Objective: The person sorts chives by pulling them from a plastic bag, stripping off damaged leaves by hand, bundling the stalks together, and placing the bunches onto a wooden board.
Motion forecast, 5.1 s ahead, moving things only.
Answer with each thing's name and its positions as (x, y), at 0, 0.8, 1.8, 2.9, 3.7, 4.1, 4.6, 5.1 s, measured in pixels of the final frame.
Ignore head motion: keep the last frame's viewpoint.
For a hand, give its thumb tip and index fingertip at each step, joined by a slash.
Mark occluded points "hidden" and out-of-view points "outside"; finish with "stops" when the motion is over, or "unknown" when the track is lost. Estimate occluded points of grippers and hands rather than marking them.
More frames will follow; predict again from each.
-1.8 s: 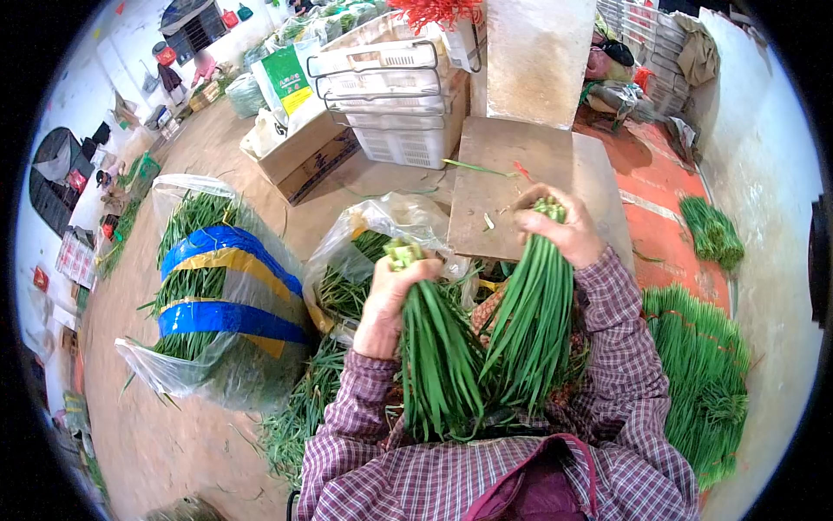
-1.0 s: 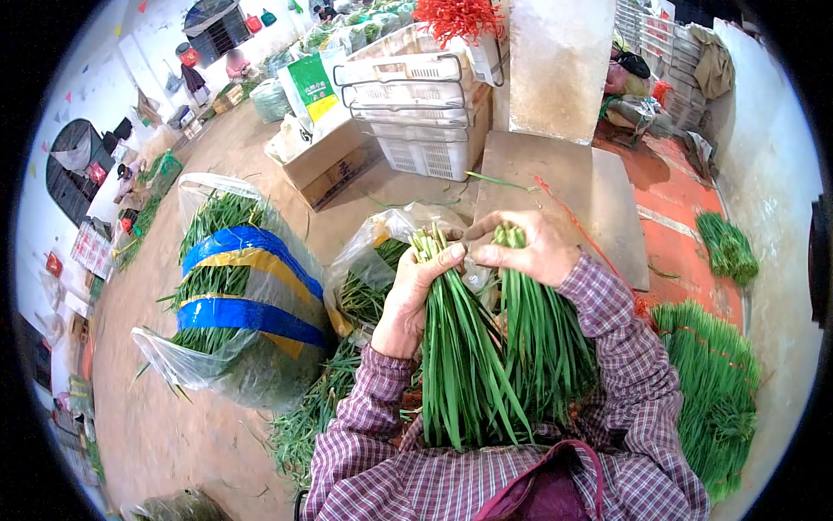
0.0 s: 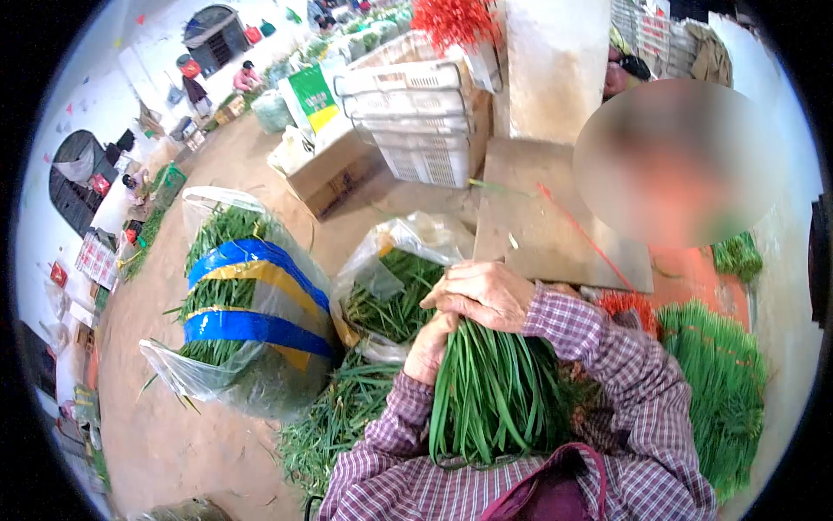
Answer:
bunch of cleaned chives: (495, 380) (403, 319) (380, 291) (384, 287) (388, 287) (392, 287) (404, 281) (409, 272)
left hand: (447, 312)/(467, 296) (309, 234)/(315, 220) (286, 243)/(286, 228) (283, 242)/(281, 230) (282, 249)/(281, 241) (284, 247)/(286, 240) (298, 250)/(309, 242) (306, 250)/(316, 245)
right hand: (443, 306)/(434, 303) (467, 320)/(457, 275) (427, 304)/(429, 293) (434, 312)/(440, 296) (471, 317)/(479, 306) (463, 304)/(465, 294) (495, 237)/(491, 241) (467, 308)/(476, 297)

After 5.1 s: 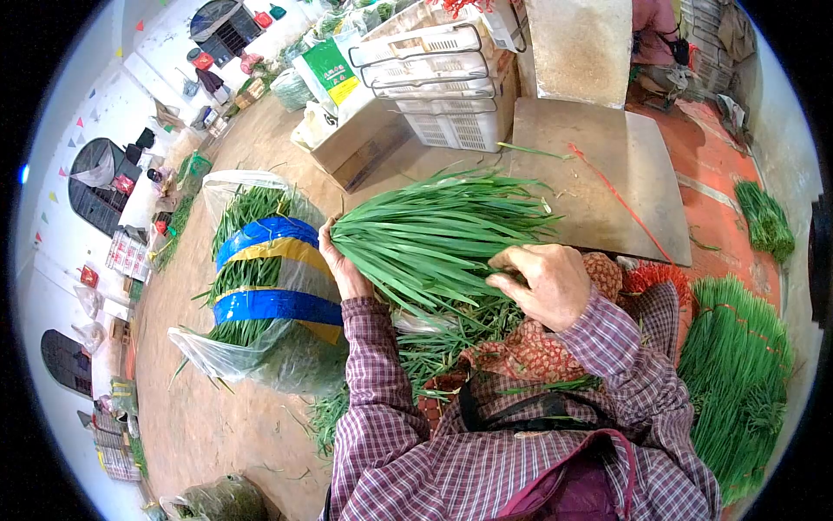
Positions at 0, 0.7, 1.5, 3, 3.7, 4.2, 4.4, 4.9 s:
bunch of cleaned chives: (436, 241) (388, 231) (543, 299) (546, 289) (548, 314) (409, 320) (399, 270) (579, 186)
left hand: (327, 224)/(337, 219) (469, 202)/(466, 180) (614, 399)/(626, 391) (612, 400)/(618, 387) (611, 394)/(614, 386) (300, 292)/(292, 271) (300, 232)/(282, 224) (529, 105)/(519, 99)
right hand: (495, 281)/(505, 269) (595, 234)/(592, 224) (533, 343)/(526, 341) (484, 348)/(467, 330) (597, 246)/(594, 220) (521, 307)/(522, 283) (605, 210)/(614, 205) (655, 203)/(662, 206)

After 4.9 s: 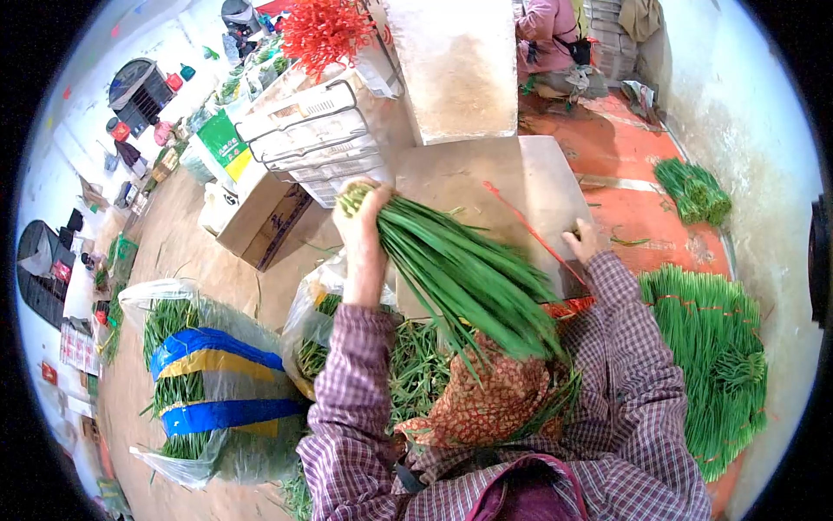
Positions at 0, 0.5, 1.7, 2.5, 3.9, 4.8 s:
bunch of cleaned chives: (456, 267) (250, 199) (504, 213) (510, 225) stops
bunch of untrimmed chives: hidden hidden hidden (362, 338) (362, 338) (403, 342)
red tie string: (535, 234) (508, 223) (447, 181) stops
left hand: (384, 189)/(373, 183) (252, 142)/(244, 137) (456, 210)/(439, 200) (372, 411)/(368, 405) (407, 347)/(390, 346) (377, 371)/(364, 353)
right hand: (562, 234)/(571, 233) (513, 236)/(523, 229) (512, 235)/(497, 189) (364, 379)/(356, 366) (405, 364)/(398, 354) (387, 334)/(396, 345)

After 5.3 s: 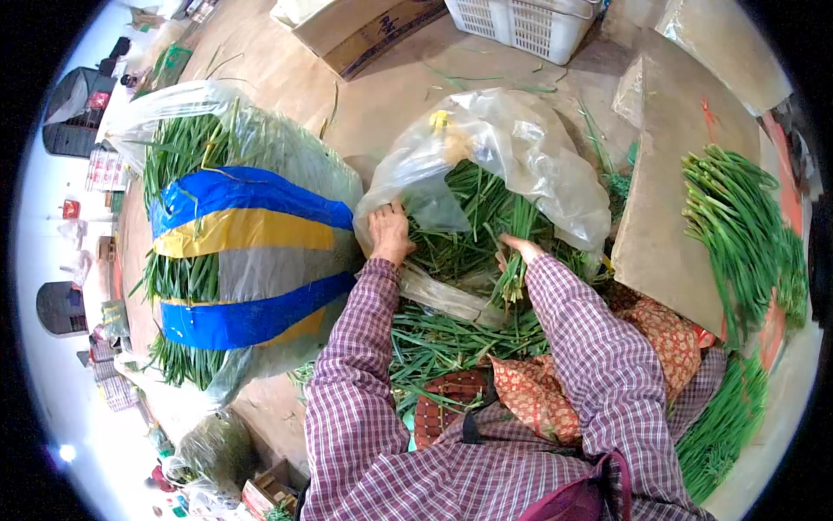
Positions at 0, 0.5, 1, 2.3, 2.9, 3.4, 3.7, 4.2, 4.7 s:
bunch of untrimmed chives: (517, 247) (488, 231) (491, 235) (506, 260) (472, 302) (450, 364) (381, 367) (276, 208) (419, 224)
left hand: (410, 242)/(394, 197) (455, 253)/(444, 238) (473, 250)/(456, 252) (431, 241)/(442, 233) (411, 334)/(445, 273) (393, 380)/(422, 361) (209, 299)/(219, 296) (145, 240)/(146, 218) (228, 193)/(229, 161)
right hand: (500, 233)/(497, 243) (485, 223)/(474, 235) (502, 241)/(500, 244) (526, 314)/(514, 302) (495, 389)/(483, 331) (511, 430)/(489, 334) (532, 441)/(520, 417) (554, 465)/(567, 409) (510, 423)/(529, 289)

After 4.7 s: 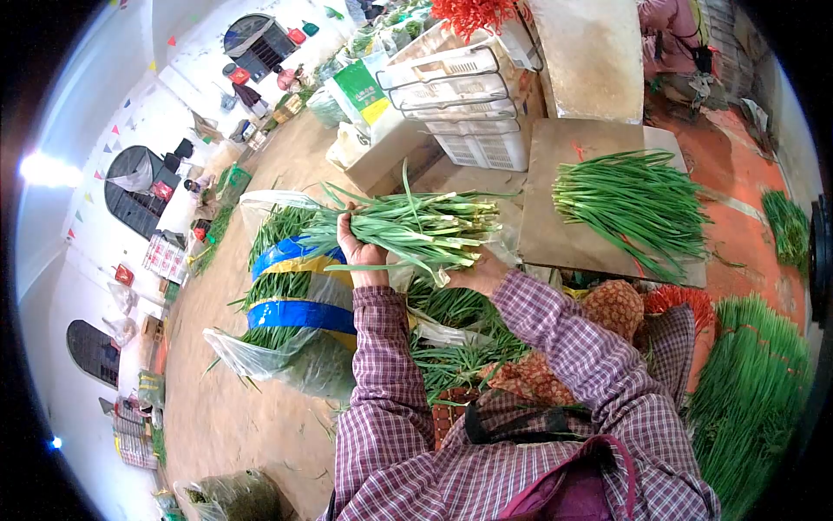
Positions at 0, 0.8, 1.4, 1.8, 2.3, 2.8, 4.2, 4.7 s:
bunch of untrimmed chives: (404, 228) (365, 244) (361, 259) (373, 268) (371, 271) (359, 275) (446, 284) (425, 288)
left hand: (344, 212)/(345, 204) (307, 228)/(313, 228) (299, 255)/(297, 247) (309, 256)/(308, 250) (306, 262)/(305, 259) (297, 270)/(297, 264) (454, 339)/(456, 304) (449, 320)/(446, 303)
right hand: (435, 280)/(442, 240) (460, 306)/(468, 292) (490, 292)/(504, 286) (467, 263)/(483, 258) (464, 265)/(480, 244) (495, 278)/(501, 276) (443, 297)/(441, 271) (468, 259)/(485, 250)

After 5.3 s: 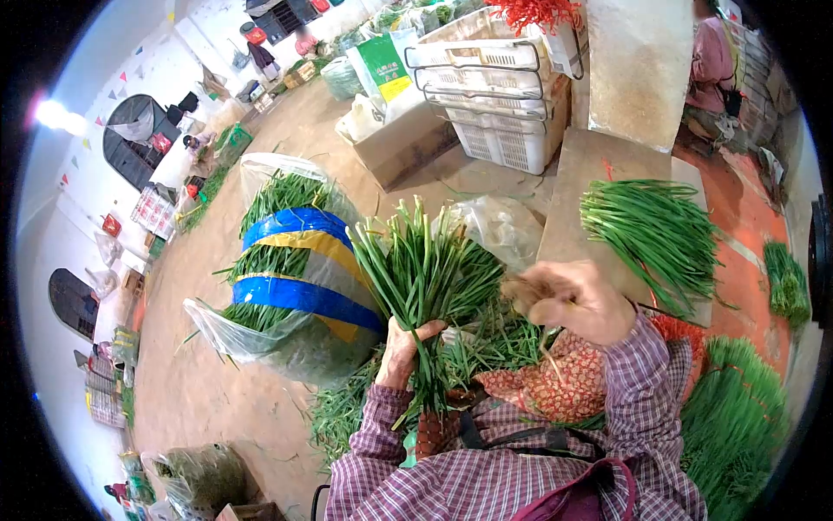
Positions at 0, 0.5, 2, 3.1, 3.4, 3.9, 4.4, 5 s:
bunch of untrimmed chives: (419, 289) (432, 287) (413, 298) (429, 296) (428, 305) (430, 297) (421, 299) (433, 296)
few loose chive stalks: hidden hidden hidden (479, 263) (551, 234) (515, 270) (571, 234) (548, 276)
left hand: (444, 323)/(440, 309) (455, 330)/(451, 311) (440, 330)/(449, 323) (451, 338)/(464, 327) (448, 339)/(462, 331) (457, 336)/(465, 323) (448, 333)/(454, 328) (463, 337)/(463, 321)
right hand: (525, 300)/(522, 291) (496, 223)/(502, 228) (617, 354)/(613, 354) (498, 241)/(487, 232) (631, 153)/(612, 156) (484, 285)/(494, 258) (555, 225)/(557, 216) (595, 202)/(572, 216)

